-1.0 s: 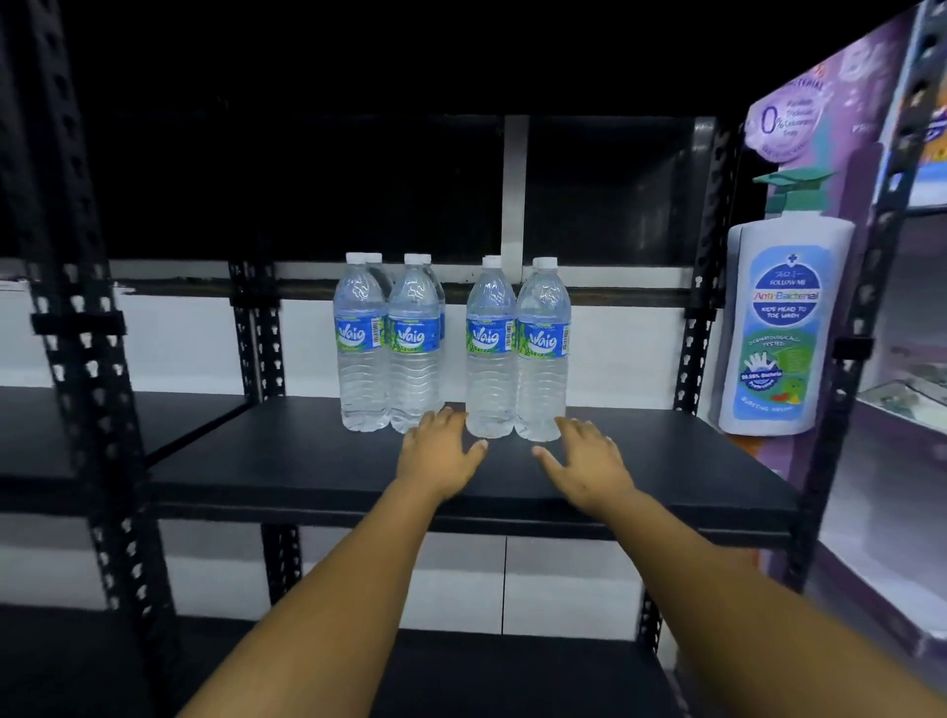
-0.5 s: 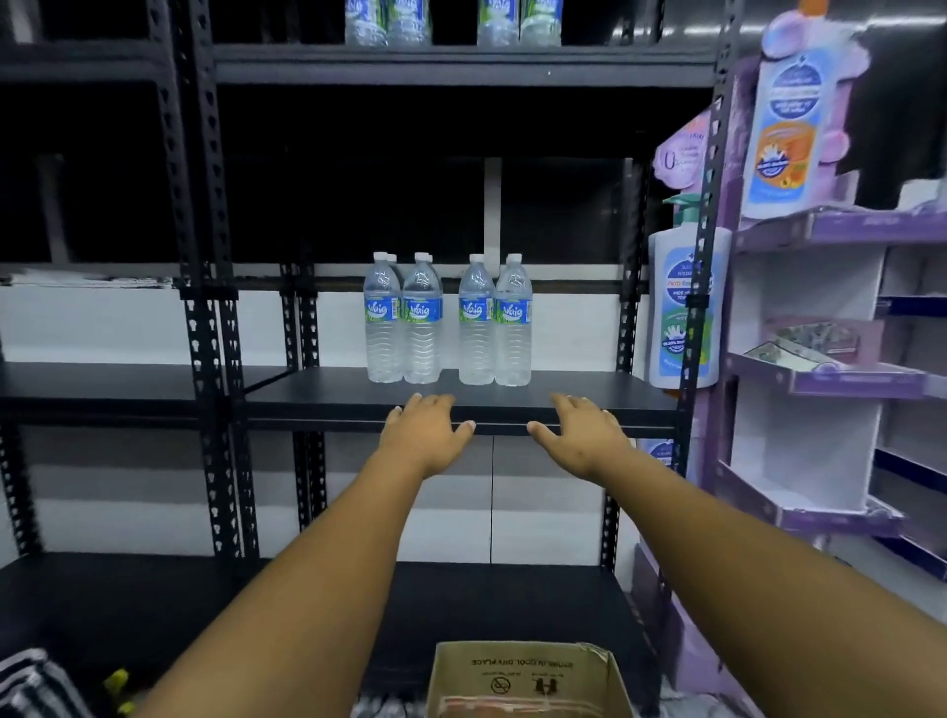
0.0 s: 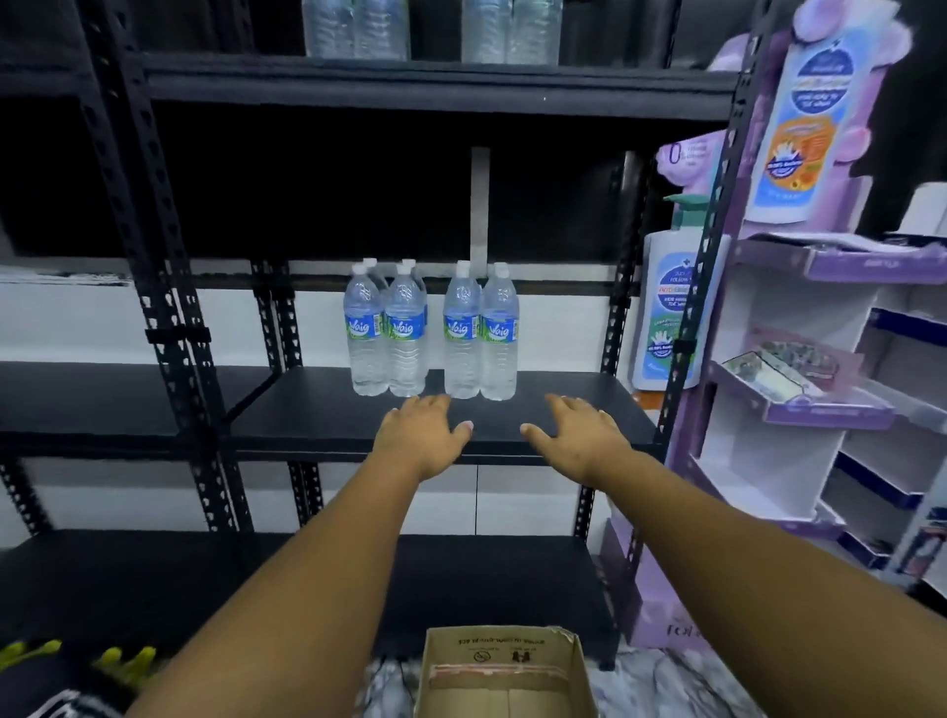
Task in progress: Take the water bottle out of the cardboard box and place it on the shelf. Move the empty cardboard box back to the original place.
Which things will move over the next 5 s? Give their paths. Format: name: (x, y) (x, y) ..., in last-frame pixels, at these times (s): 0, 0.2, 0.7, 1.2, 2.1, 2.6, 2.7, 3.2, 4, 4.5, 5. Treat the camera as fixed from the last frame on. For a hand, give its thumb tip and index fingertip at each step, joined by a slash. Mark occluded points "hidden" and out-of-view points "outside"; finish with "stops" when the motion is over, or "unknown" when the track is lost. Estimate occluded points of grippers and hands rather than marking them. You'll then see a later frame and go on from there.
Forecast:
open brown cardboard box: (503, 678) (503, 678) (503, 678) (503, 678) (503, 678) (503, 678) (503, 678) (503, 678) (499, 685) (505, 667) (550, 624)
left hand: (468, 420)/(445, 391) (466, 351)/(442, 330) (434, 263)/(416, 259) (438, 311)/(423, 301) (469, 554)/(450, 537) (458, 651)/(441, 634) (457, 665)/(440, 648) (439, 715)/(418, 673) outside/(415, 677) (413, 712)/(412, 663) (449, 653)/(449, 604)
right hand: (524, 423)/(548, 391) (524, 356)/(547, 333) (498, 282)/(527, 273) (487, 316)/(522, 305) (542, 562)/(559, 554) (552, 663)/(573, 653) (552, 676)/(574, 666) (570, 708)/(582, 681) outside/(590, 678) (602, 702)/(594, 657) (655, 677)/(648, 628)

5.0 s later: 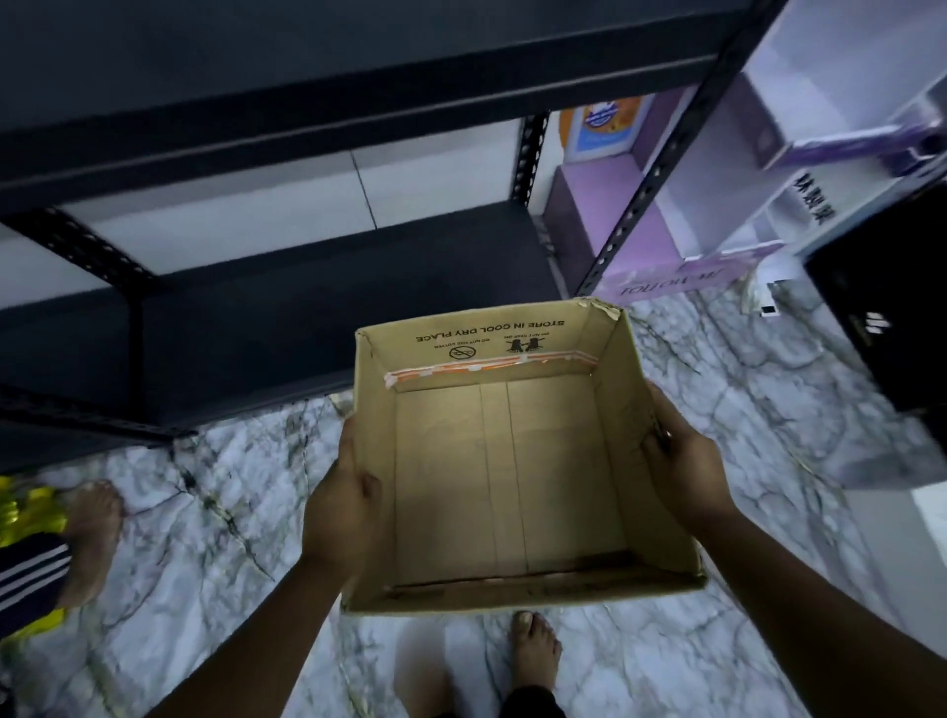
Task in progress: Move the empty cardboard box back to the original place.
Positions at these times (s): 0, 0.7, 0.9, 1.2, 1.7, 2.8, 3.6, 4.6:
open brown cardboard box: (511, 459) (820, 473) (926, 474) outside outside (922, 349) (902, 357) (895, 360)
left hand: (360, 475)/(339, 414) (670, 390)/(688, 318) (779, 373)/(808, 303) (854, 335)/(884, 276) (902, 261)/(937, 223) (875, 262)/(903, 238) (856, 276)/(887, 255) (871, 293)/(890, 266)
right hand: (650, 436)/(646, 376) outside outside outside outside outside outside outside

